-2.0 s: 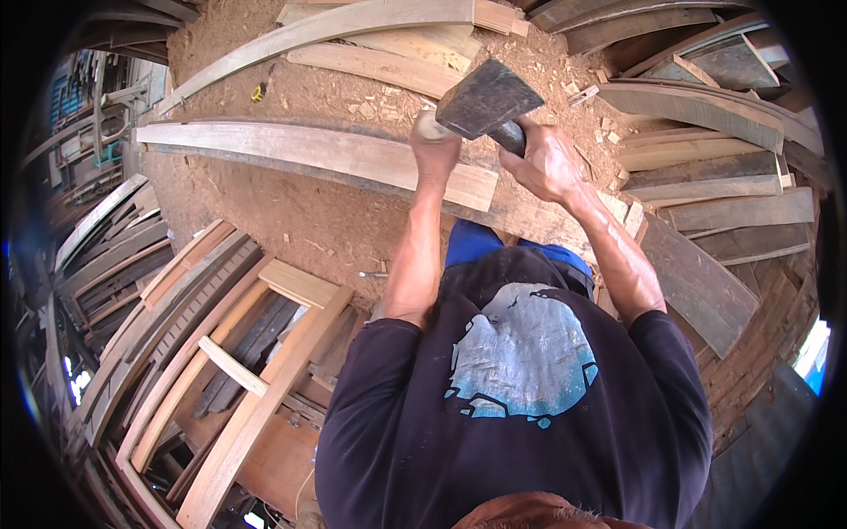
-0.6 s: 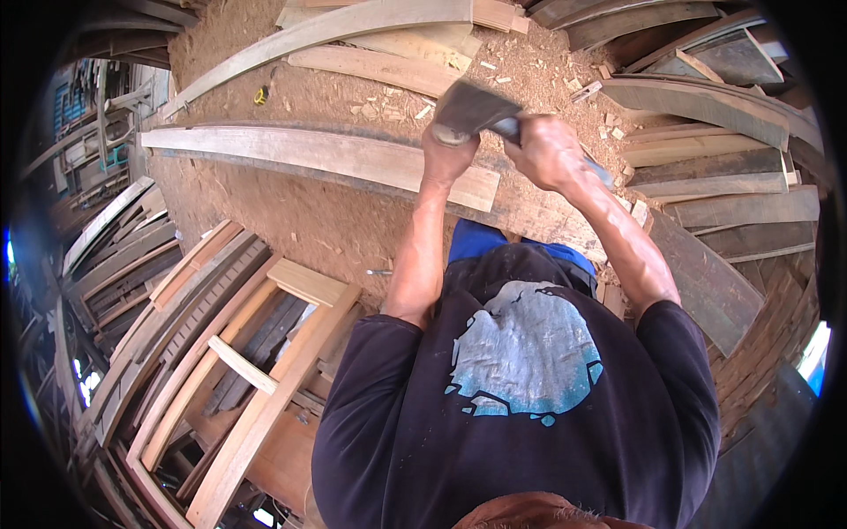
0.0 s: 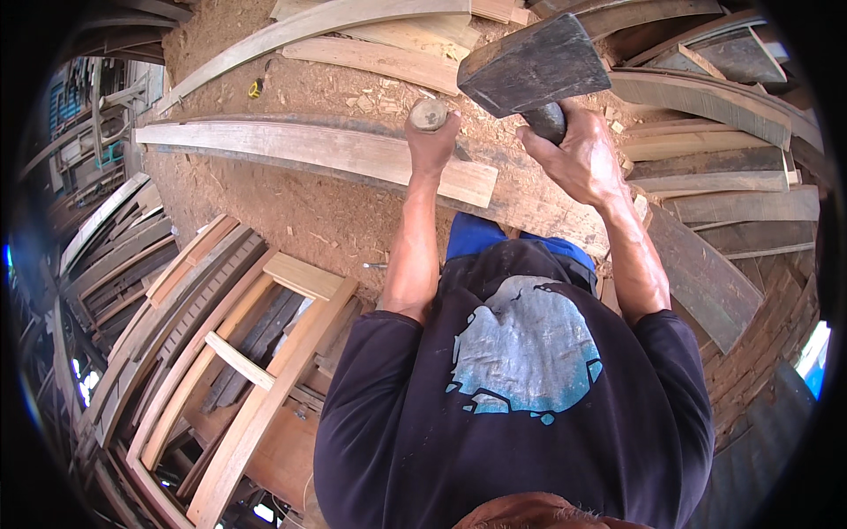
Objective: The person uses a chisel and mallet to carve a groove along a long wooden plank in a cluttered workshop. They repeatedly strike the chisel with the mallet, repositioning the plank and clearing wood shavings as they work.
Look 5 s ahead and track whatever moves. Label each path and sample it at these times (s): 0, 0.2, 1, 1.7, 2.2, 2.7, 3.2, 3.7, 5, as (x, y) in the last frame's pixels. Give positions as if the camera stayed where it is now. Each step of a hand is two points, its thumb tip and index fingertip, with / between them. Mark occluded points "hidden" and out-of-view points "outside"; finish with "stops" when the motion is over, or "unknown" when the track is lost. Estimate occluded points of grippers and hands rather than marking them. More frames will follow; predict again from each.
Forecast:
hatchet-style mallet with dark handle: (536, 79) (548, 80) (493, 122) (565, 86) (584, 87) (599, 86) (527, 106) (587, 91) (553, 118)
wooden-handled chisel: (429, 116) (436, 117) (461, 135) (439, 128) (447, 121) (460, 125) (445, 123) (455, 121) (456, 129)
left hand: (457, 113)/(446, 113) (462, 114)/(452, 115) (485, 130)/(478, 113) (467, 121)/(454, 124) (472, 120)/(462, 119) (487, 127)/(476, 122) (475, 118)/(465, 117) (482, 118)/(473, 120) (484, 126)/(474, 126)
right hand: (523, 130)/(537, 118) (527, 132)/(543, 120) (521, 143)/(520, 119) (540, 138)/(553, 124) (545, 138)/(561, 131) (557, 130)/(571, 117) (539, 151)/(540, 121) (556, 143)/(571, 130) (544, 172)/(551, 150)

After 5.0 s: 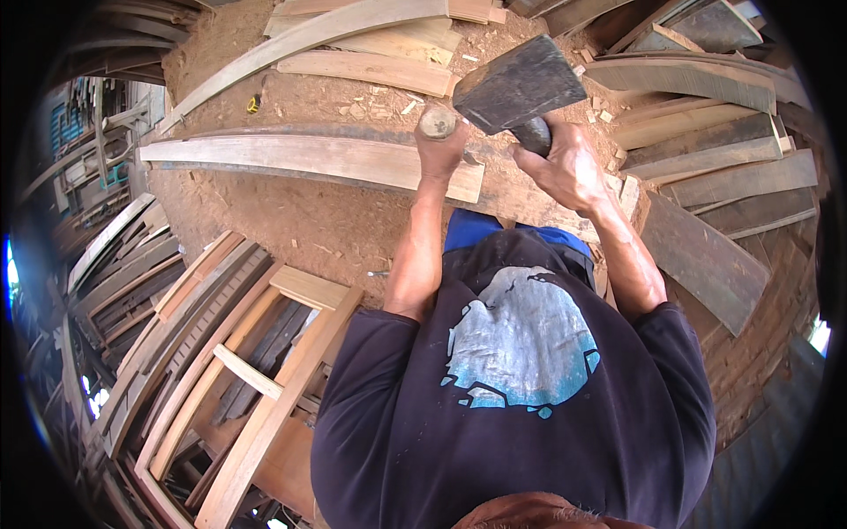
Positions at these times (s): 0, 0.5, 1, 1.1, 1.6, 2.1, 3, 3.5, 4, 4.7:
hatchet-style mallet with dark handle: (521, 98) (556, 83) (512, 111) (511, 131) (532, 149) (565, 185) (533, 195) stops
wooden-handled chisel: (438, 124) (444, 126) (464, 137) (465, 148) (437, 149) (517, 185) (516, 170) (528, 158) (507, 183) (511, 187)
long curved grooved plank: (319, 153) (319, 153) (319, 153) (319, 153) (319, 153) (319, 153) (296, 160) (283, 157) (307, 170) (309, 178)
left hand: (465, 119)/(455, 120) (469, 123)/(464, 119) (490, 138)/(484, 119) (491, 144)/(485, 123) (463, 140)/(447, 136) (533, 189)/(531, 170) (373, 149)/(336, 176) (384, 134)/(344, 168) (369, 161)/(353, 171) (373, 168)/(360, 174)
right hand: (516, 149)/(524, 129) (529, 134)/(546, 121) (528, 150)/(532, 127) (528, 155)/(531, 136) (534, 186)/(540, 165) (570, 211)/(576, 205) (505, 173)/(507, 174) (509, 151)/(526, 157) (487, 174)/(492, 183) (493, 190)/(500, 195)

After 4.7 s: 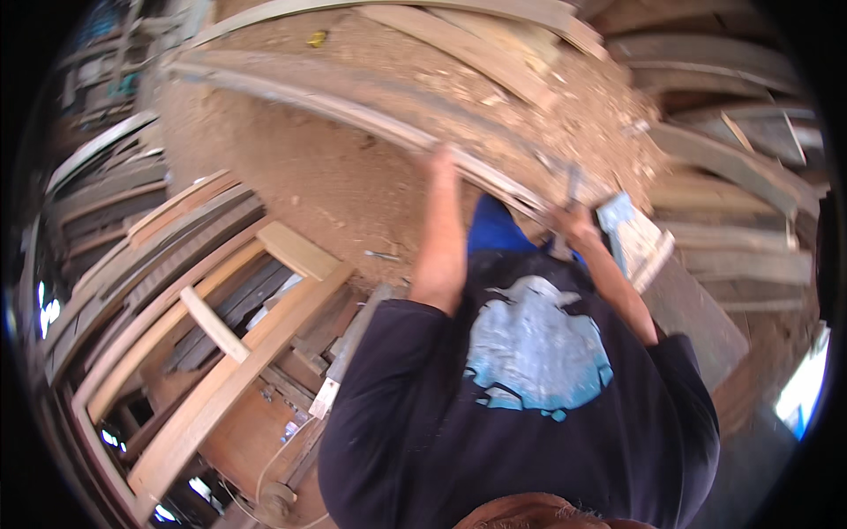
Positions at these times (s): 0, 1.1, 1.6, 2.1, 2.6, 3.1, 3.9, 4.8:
wooden-handled chisel: (568, 209) (581, 212) (527, 126) (498, 131) (442, 134) (507, 245) (492, 225) (508, 223)
long curved grooved plank: (377, 126) (371, 108) (371, 98) (368, 97) (374, 111) (399, 107) (416, 120) (433, 127)
left hand: (444, 142)/(422, 143) (564, 251)/(604, 215) (525, 146)/(549, 120) (493, 142)/(510, 123) (466, 153)/(474, 148) (501, 260)/(531, 255) (476, 242)/(498, 246) (497, 235)/(515, 235)
right hand: (551, 206)/(555, 213) (582, 194)/(573, 191) (545, 199)/(553, 183) (531, 190)/(534, 185) (604, 175)/(591, 167) (509, 219)/(546, 212) (517, 215)/(539, 209) (521, 205)/(530, 207)

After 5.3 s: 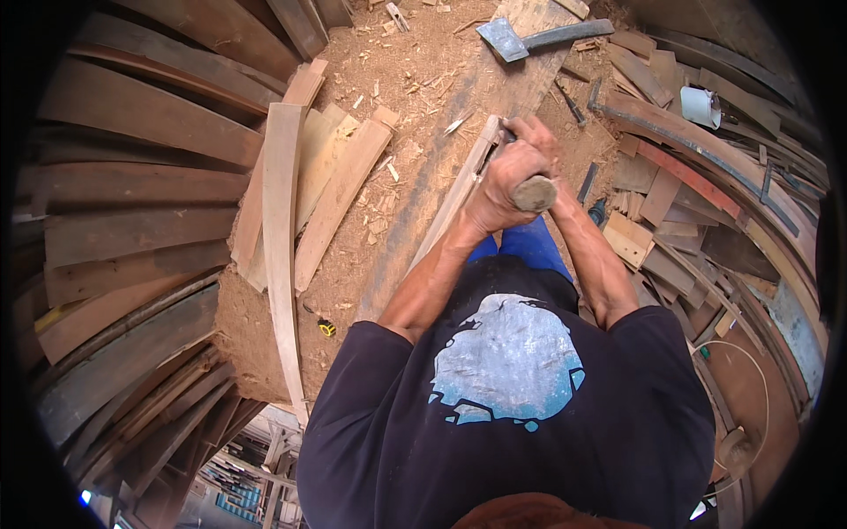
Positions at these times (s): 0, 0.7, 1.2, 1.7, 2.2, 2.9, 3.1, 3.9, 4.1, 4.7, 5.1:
hatchet-style mallet with dark handle: (527, 41) (527, 41) (527, 41) (527, 41) (527, 41) (527, 41) (528, 42) (528, 62) (526, 58) (596, 156) (604, 148)
wooden-handled chisel: (529, 188) (513, 214) (536, 199) (537, 197) (455, 232) (436, 246) (442, 246) (450, 251) (450, 249) (456, 250) (458, 247)
long curved grooved plank: (429, 245) (418, 268) (419, 264) (416, 266) (390, 325) (404, 292) (408, 297) (403, 297) (400, 298) (403, 292) (402, 288)
left hand: (542, 197)/(540, 187) (531, 214)/(531, 199) (550, 207)/(551, 192) (546, 213)/(550, 190) (473, 242)/(467, 210) (454, 245)/(430, 224) (457, 240)/(433, 227) (455, 222)/(440, 215) (453, 220)/(439, 215) (449, 220)/(439, 217) (455, 216)/(434, 209)
right hand: (503, 145)/(510, 138) (487, 174)/(490, 164) (505, 155)/(511, 150) (510, 156)/(513, 149) (516, 189)/(514, 170) (566, 56)/(551, 37) (554, 49)/(538, 32) (539, 71)/(539, 59) (542, 64)/(544, 55) (625, 150)/(617, 136) (626, 132)/(616, 115)

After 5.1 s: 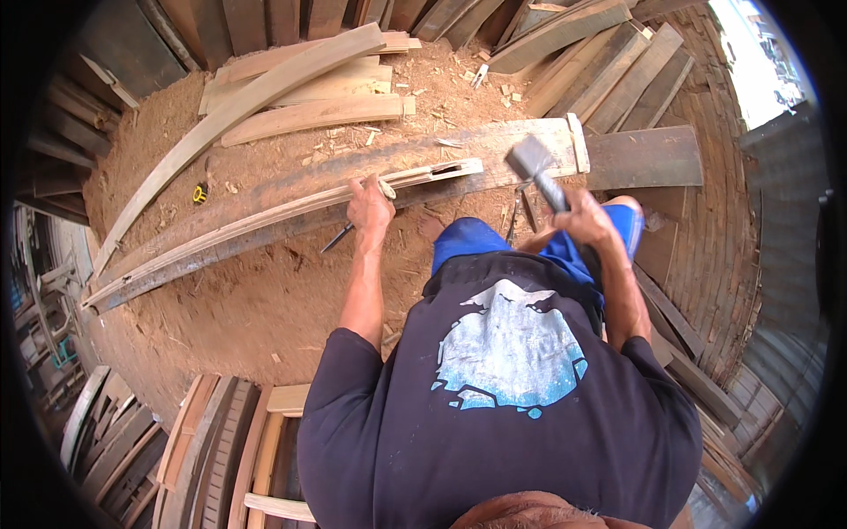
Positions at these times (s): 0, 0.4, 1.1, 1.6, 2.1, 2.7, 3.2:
hatchet-style mallet with dark handle: (545, 180) (579, 80) (329, 107) (352, 121) (403, 66) (499, 19) (489, 3)
wooden-handled chisel: (360, 218) (368, 212) (380, 218) (374, 222) (389, 200) (403, 209) (385, 195)
long curved grooved plank: (288, 212) (280, 217) (341, 219) (368, 199) (506, 170) stops
left hand: (382, 196)/(375, 177) (387, 185)/(379, 173) (386, 179)/(378, 171) (390, 187)/(376, 173) (394, 186)/(379, 179) (401, 178)/(393, 192) (384, 167)/(382, 177)
right hand: (555, 221)/(556, 211) (535, 102)/(538, 84) (327, 139)/(327, 126) (356, 155)/(349, 145) (401, 103)/(387, 94) (530, 42)/(488, 34) (544, 19)/(522, 19)

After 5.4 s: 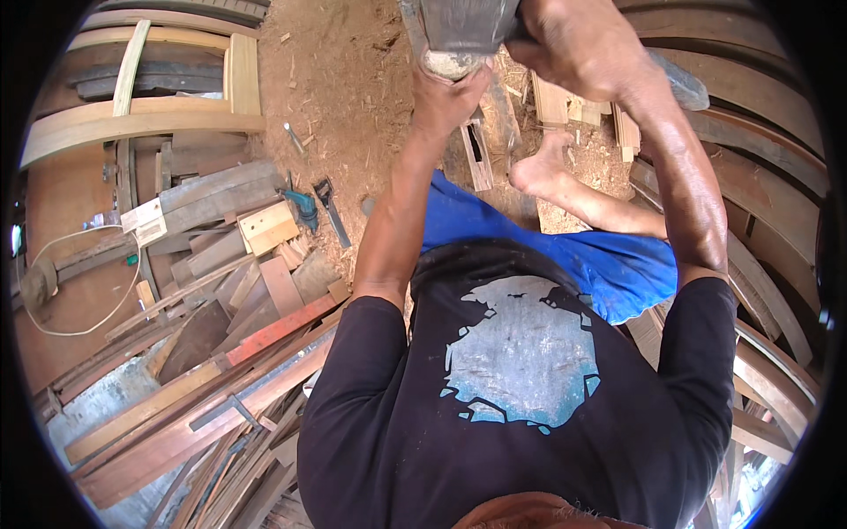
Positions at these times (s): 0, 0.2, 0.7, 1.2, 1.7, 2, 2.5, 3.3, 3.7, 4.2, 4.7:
hatchet-style mallet with dark handle: (496, 21) (494, 17) (486, 3) (486, 26) (497, 35) (549, 22) (571, 23) (498, 24) (506, 26) (546, 39) (565, 123)
wooden-handled chisel: (451, 65) (447, 53) (458, 67) (451, 75) (454, 81) (436, 52) (449, 53) (470, 66) (477, 71) (476, 71) (553, 149)
left hand: (493, 71)/(474, 51) (487, 59)/(472, 49) (494, 69)/(476, 59) (494, 74)/(475, 53) (486, 78)/(474, 56) (479, 59)/(461, 49) (487, 60)/(470, 53) (502, 64)/(489, 54) (505, 73)/(492, 55) (507, 81)/(500, 66) (588, 203)/(587, 158)
right hand: (538, 42)/(561, 45) (520, 12)/(544, 14) (528, 20)/(543, 18) (528, 52)/(550, 53) (546, 69)/(560, 59) (550, 36)/outside (555, 33)/outside (529, 43)/(546, 40) (536, 46)/(552, 44) (543, 75)/(550, 70) (549, 149)/(548, 124)

